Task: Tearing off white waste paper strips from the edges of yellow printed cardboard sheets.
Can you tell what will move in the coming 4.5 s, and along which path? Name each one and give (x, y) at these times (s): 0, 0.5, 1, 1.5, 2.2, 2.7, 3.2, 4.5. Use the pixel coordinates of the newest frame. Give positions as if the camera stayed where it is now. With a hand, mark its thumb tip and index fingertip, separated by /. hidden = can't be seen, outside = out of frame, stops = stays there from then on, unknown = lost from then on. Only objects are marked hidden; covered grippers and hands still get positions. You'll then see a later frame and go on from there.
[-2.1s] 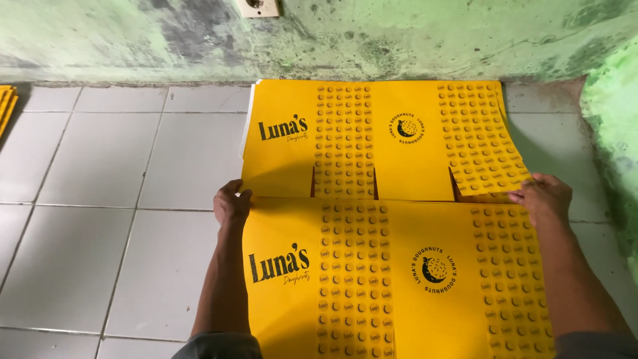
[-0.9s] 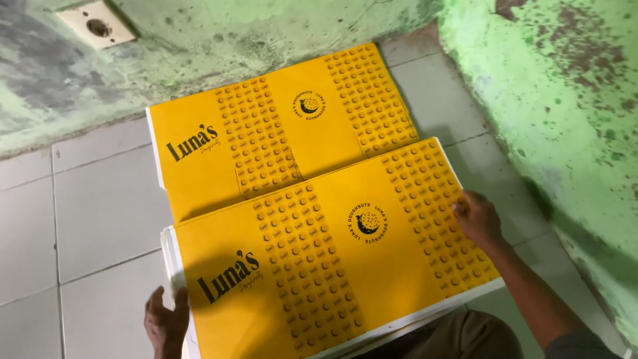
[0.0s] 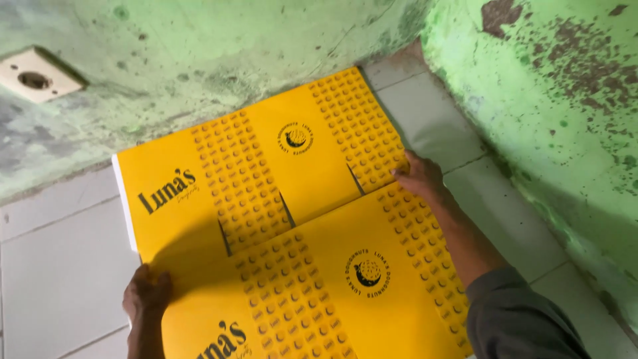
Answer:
yellow printed cardboard sheet: (321, 299) (321, 299) (321, 299) (321, 299) (321, 299) (321, 299) (321, 299) (341, 305)
left hand: (164, 272)/(153, 272) (171, 321)/(136, 316) outside outside outside outside outside outside
right hand: (392, 170)/(406, 149) (432, 202)/(442, 180) (471, 304)/(474, 275) (452, 310)/(456, 283) (435, 354)/(416, 314) (431, 350)/(414, 310) (433, 344)/(421, 306) outside

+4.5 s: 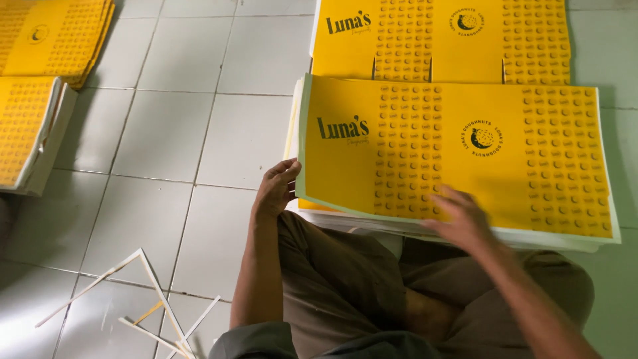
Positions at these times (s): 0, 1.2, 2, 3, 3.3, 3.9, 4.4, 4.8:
left hand: (297, 162)/(300, 161) (317, 175)/(320, 173) (325, 182)/(318, 168) (326, 184)/(317, 157) (325, 181)/(314, 155) (314, 160)/(312, 145) (320, 143)/(316, 127) (324, 128)/(331, 130)
right hand: (420, 225)/(428, 196) (309, 195)/(319, 184) (328, 193)/(328, 192) (331, 166)/(330, 171) (330, 163)/(330, 172) (333, 161)/(333, 172) (333, 173)/(339, 184) (343, 121)/(354, 110)

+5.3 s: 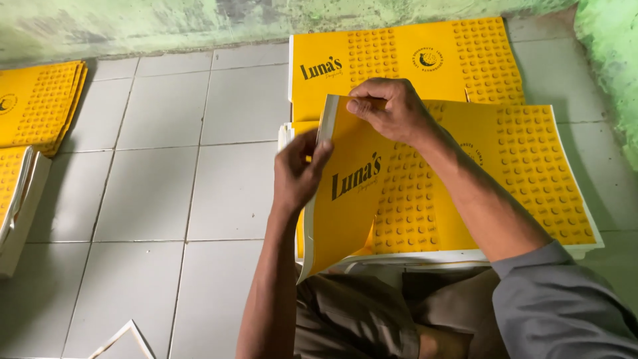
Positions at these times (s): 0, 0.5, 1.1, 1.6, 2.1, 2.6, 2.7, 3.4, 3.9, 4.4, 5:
white waste paper strip: (419, 254) (423, 245) (413, 248) (409, 252) (402, 240) (421, 244) (422, 243) (412, 245) (413, 244) (412, 244) (418, 245)
left hand: (331, 143)/(330, 141) (309, 111)/(316, 113) (301, 193)/(307, 201) (301, 223)/(301, 223) (300, 235)/(300, 236) (286, 223)/(277, 217) (285, 220)/(273, 215) (301, 231)/(297, 227) (305, 222)/(308, 230) stops
right hand: (348, 103)/(351, 109) (351, 95)/(358, 105) (344, 98)/(354, 108) (339, 90)/(348, 99) (344, 87)/(350, 93) (356, 247)/(357, 231) (343, 248)/(343, 234) (320, 236)/(317, 237) (318, 232)/(316, 239) (343, 251)/(339, 246) (367, 243)/(363, 247)

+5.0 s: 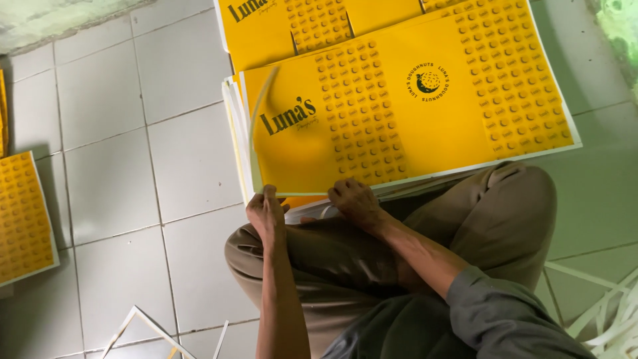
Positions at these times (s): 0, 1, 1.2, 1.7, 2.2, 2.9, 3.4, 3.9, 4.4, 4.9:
white waste paper strip: (391, 184) (379, 189) (381, 192) (393, 183) (395, 175) (397, 166) (397, 171) (402, 176) (406, 161) (407, 174)
left hand: (271, 189)/(276, 195) (352, 187)/(365, 197) (353, 191)/(367, 196) (376, 180)/(383, 177) (407, 188)/(400, 175) (417, 179)/(405, 157) (403, 175)/(407, 153) (401, 174)/(405, 153) (399, 174)/(406, 152) (401, 177)/(409, 157)
right hand: (340, 193)/(336, 198) (383, 185)/(384, 186) (391, 184)/(394, 187) (413, 178)/(416, 179) (428, 173)/(411, 168) (430, 167)/(417, 163) (427, 168)/(414, 163) (425, 165)/(413, 158) (430, 169)/(417, 152) (417, 152)/(411, 156)

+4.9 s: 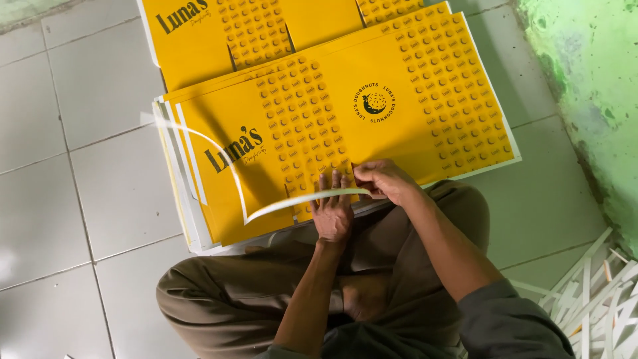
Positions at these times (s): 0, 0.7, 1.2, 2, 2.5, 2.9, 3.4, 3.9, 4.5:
white waste paper strip: (349, 190) (336, 210) (342, 187) (357, 190) (348, 198) (351, 190) (356, 192) stops
left hand: (342, 195)/(347, 175) (340, 198)/(338, 170) (402, 192)/(399, 180) (378, 188)/(384, 188) (414, 167)/(416, 171) (420, 153)/(424, 155) (424, 156)/(424, 152) (431, 168)/(431, 164) (416, 153)/(422, 149)
right hand: (356, 169)/(353, 171) (370, 201)/(364, 178) (407, 181)/(400, 186) (459, 148)/(495, 139) (448, 153)/(460, 150) (433, 163)/(442, 154) (440, 159)/(446, 152) (446, 161)/(450, 155) (439, 155)/(454, 144)

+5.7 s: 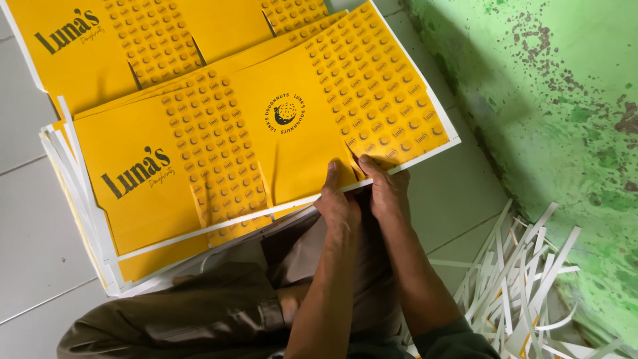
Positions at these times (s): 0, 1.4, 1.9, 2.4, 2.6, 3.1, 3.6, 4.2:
yellow printed cardboard sheet: (248, 144) (249, 144) (247, 143) (254, 150) (254, 153) (246, 146) (241, 139) (227, 90)
white waste paper strip: (272, 210) (272, 197) (271, 205) (280, 226) (276, 221) (252, 226) (283, 211) (273, 155)
left hand: (333, 157)/(328, 178) (325, 161)/(329, 179) (323, 169)/(325, 175) (355, 208)/(368, 211) (444, 305)/(425, 313) (355, 175)/(348, 139) (325, 126)/(324, 112) outside/(346, 2)
right hand: (350, 155)/(369, 146) (353, 175)/(377, 161) (431, 145)/(440, 152) (436, 158)/(443, 140) (437, 163)/(437, 148) (421, 137)/(420, 134) (380, 58)/(380, 56) outside

